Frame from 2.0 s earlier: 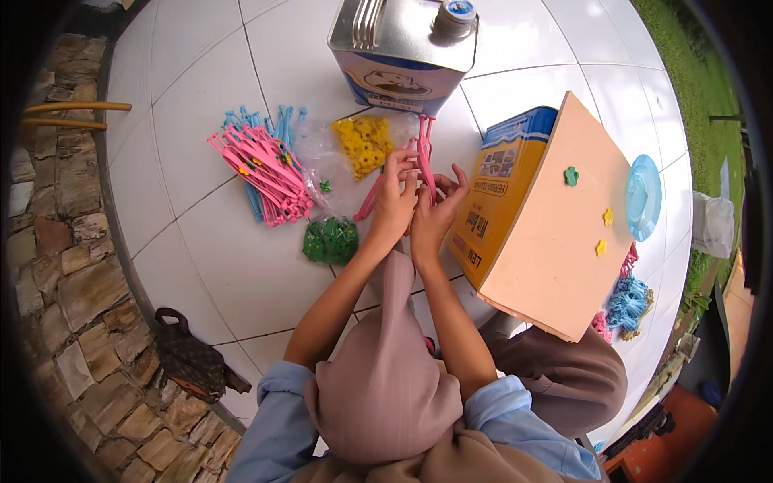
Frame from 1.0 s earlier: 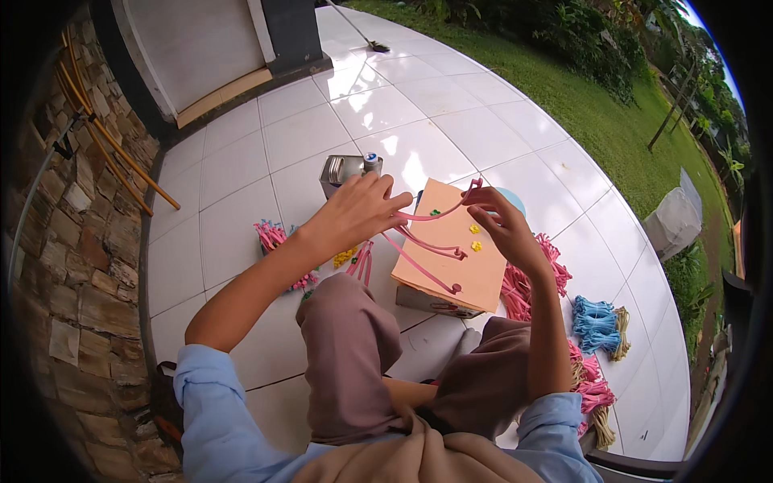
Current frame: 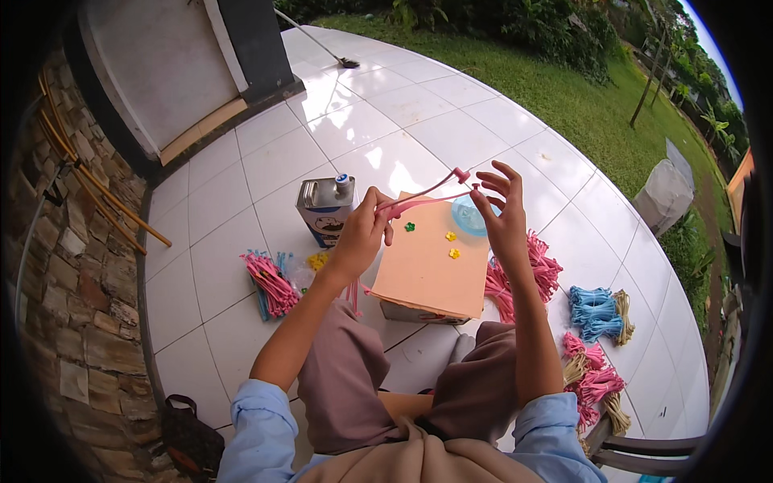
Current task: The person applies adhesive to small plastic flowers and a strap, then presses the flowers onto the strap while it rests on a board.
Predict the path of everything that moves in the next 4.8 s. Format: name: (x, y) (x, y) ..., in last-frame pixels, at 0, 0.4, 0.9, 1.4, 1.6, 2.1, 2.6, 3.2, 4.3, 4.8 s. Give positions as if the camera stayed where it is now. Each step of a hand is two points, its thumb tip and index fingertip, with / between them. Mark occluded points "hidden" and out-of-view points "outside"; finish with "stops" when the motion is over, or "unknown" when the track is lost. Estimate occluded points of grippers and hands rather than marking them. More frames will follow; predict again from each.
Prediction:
pink sandal strap pair: (393, 209) (376, 225) (366, 232) (376, 239) (377, 240) (390, 245) (400, 276) (412, 292) (391, 234) (402, 239)
yellow plastic flower: (453, 254) (453, 254) (453, 254) (453, 254) (453, 254) (453, 254) (453, 254) hidden (450, 241) (427, 240)
left hand: (386, 208)/(386, 208) (379, 220)/(373, 225) (364, 215)/(368, 217) (374, 218)/(389, 213) (375, 220)/(388, 220) (402, 240)/(390, 231) (410, 277)/(391, 272) (413, 293)/(408, 291) (412, 231)/(386, 240) (428, 237)/(402, 241)
right hand: (471, 194)/(495, 165) (472, 196)/(488, 168) (478, 198)/(498, 170) (480, 202)/(501, 174) (482, 202)/(504, 174) (488, 213)/(504, 194) (479, 214)/(477, 193) (433, 240)/(460, 197) (449, 251)/(453, 228) (429, 255)/(431, 227)

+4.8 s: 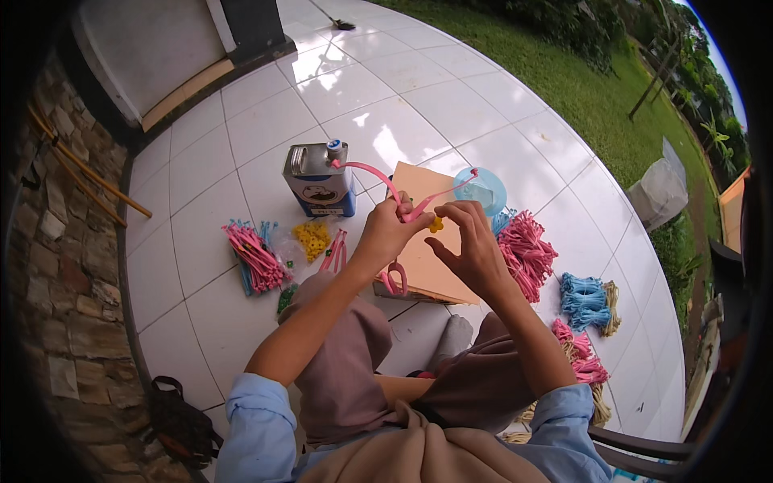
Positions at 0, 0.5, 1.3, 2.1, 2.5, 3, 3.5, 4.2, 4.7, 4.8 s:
pink sandal strap pair: (405, 217) (425, 207) (432, 216) (428, 220) (427, 226) (427, 229) (391, 191) (390, 256) (401, 218) (393, 211)
yellow plastic flower: (436, 223) (474, 206) (478, 204) (465, 199) (465, 201) (465, 196) (425, 147) (375, 274) (360, 272) (376, 280)
left hand: (433, 217)/(404, 220) (443, 200)/(430, 204) (454, 211)/(432, 215) (454, 209)/(433, 218) (457, 210)/(431, 217) (457, 210)/(429, 219) (413, 168)/(409, 163) (388, 246)/(404, 210) (401, 227)/(397, 221) (388, 208)/(400, 206)
right hand: (436, 238)/(442, 209) (481, 209)/(501, 191) (486, 204)/(505, 189) (477, 200)/(498, 193) (472, 199)/(494, 193) (464, 197)/(507, 172) (434, 208)/(433, 189) (406, 237)/(415, 201) (477, 215)/(482, 181) (480, 209)/(485, 183)

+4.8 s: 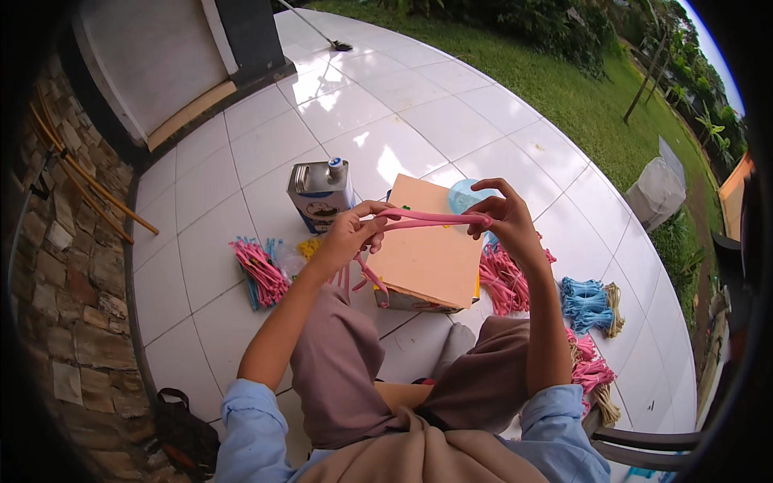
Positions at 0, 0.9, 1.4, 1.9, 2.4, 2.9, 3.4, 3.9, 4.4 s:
pink sandal strap pair: (389, 220) (356, 244) (361, 240) (388, 237) (395, 244) (397, 249) (395, 248) (399, 247) (406, 245)
yellow plastic flower: (376, 285) (375, 256) (382, 254) (403, 266) hidden hidden hidden hidden hidden
green plastic flower: (406, 208) (406, 214) (411, 220) (420, 230) (431, 242) (431, 247) (430, 245) (435, 245) (438, 220)
left hand: (384, 217)/(395, 215) (363, 214)/(371, 229) (375, 213)/(380, 227) (416, 230)/(419, 239) (427, 245)/(422, 246) (430, 252)/(427, 247) (424, 250)/(422, 247) (431, 248)/(426, 247) (414, 225)/(426, 247)
right hand: (470, 214)/(474, 190) (410, 226)/(406, 208) (413, 216)/(412, 197) (432, 237)/(434, 212) (443, 237)/(456, 210) (437, 243)/(451, 227) (451, 227)/(471, 219) (443, 237)/(460, 203) (449, 221)/(482, 192)

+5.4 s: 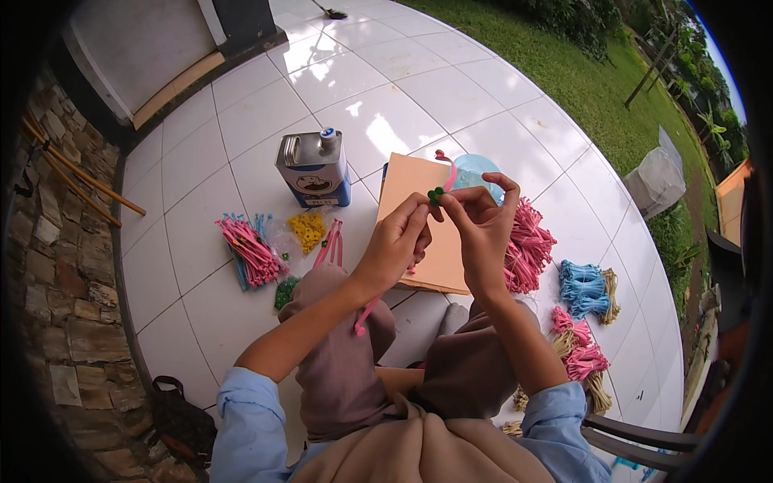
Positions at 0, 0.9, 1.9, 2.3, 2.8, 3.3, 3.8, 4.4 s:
pink sandal strap pair: (412, 235) (417, 226) (415, 227) (413, 229) (404, 231) (409, 231) (314, 223) (229, 243)
green plastic flower: (436, 196) (436, 193) (430, 192) (427, 194) (419, 191) (435, 209) (318, 225) (253, 235)
left hand: (425, 204)/(436, 221) (428, 205)/(431, 220) (423, 203)/(425, 219) (421, 203)/(422, 222) (414, 202)/(413, 221) (403, 233)/(406, 220) (339, 222)/(334, 187) (243, 239)/(229, 232)
right hand: (446, 198)/(481, 176) (451, 196)/(488, 172) (448, 175)/(478, 154) (442, 181)/(477, 153) (424, 187)/(471, 151) (465, 179)/(488, 164) (345, 258)/(366, 173) (256, 252)/(254, 220)

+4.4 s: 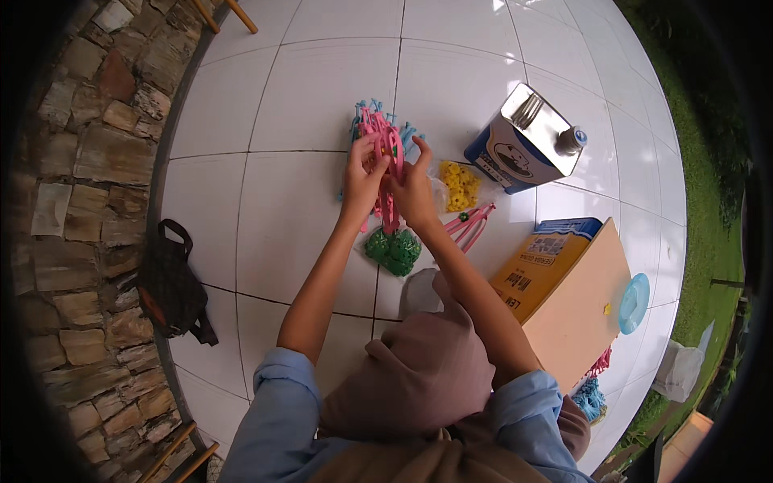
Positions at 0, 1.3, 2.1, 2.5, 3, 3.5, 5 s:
pink sandal strap pair: (388, 169) (404, 170) hidden hidden hidden hidden hidden
pink sandal strap pair: (466, 226) (522, 191) (654, 377) (621, 336) (619, 319) (631, 341) (637, 353)
green plastic flower: (397, 151) (424, 174) hidden hidden hidden hidden hidden
yellow plastic flower: (608, 309) (608, 309) (608, 309) (608, 309) (626, 337) (650, 382) (659, 390)
left hand: (388, 154)/(372, 130) (485, 209)/(480, 185) (650, 374)/(642, 360) (642, 302)/(642, 291) (622, 312)/(625, 303) (642, 334)/(629, 326) (647, 339)/(639, 333)
right hand: (391, 176)/(416, 139) (534, 227)/(567, 213) (667, 384)/(686, 360) (626, 312)/(636, 302) (595, 292)/(604, 273) (634, 364)/(689, 356) (652, 377)/(676, 379)

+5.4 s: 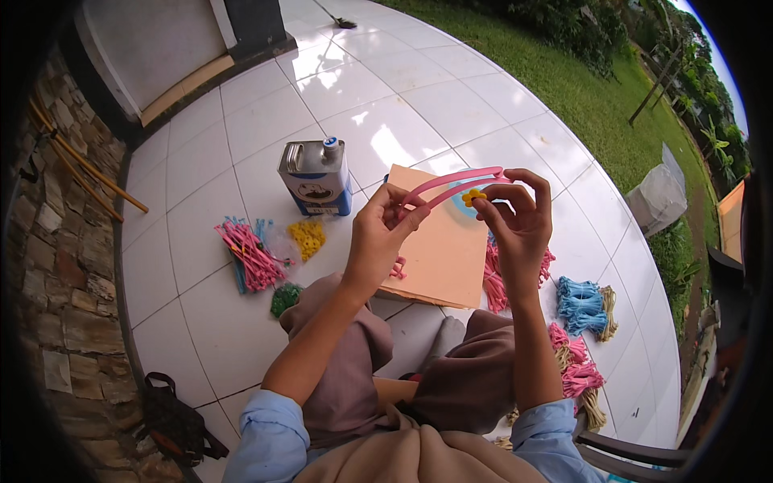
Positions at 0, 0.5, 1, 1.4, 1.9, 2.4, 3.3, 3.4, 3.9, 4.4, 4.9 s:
pink sandal strap pair: (401, 211) (402, 222) (402, 227) (403, 228) (400, 226) (404, 226) (414, 224) (414, 225) (438, 232) stops
yellow plastic flower: (473, 197) (452, 211) (448, 215) (446, 217) (444, 219) (452, 221) (441, 239) (441, 241) (456, 264) (449, 268) (446, 262)
left hand: (425, 211)/(416, 205) (429, 215)/(395, 222) (431, 222)/(397, 227) (431, 227)/(392, 226) (426, 224)/(390, 224) (428, 229)/(399, 223) (414, 198)/(427, 214) (415, 198)/(426, 216) (440, 208)/(446, 229) (443, 207)/(451, 225) (444, 203)/(451, 222)
right hand: (477, 202)/(503, 172) (460, 211)/(487, 182) (454, 212)/(479, 185) (448, 216)/(476, 185) (445, 217)/(479, 168) (439, 228)/(457, 176) (481, 203)/(485, 198) (482, 201)/(489, 199) (445, 204)/(496, 163) (462, 187)/(505, 156) (453, 186)/(509, 147)

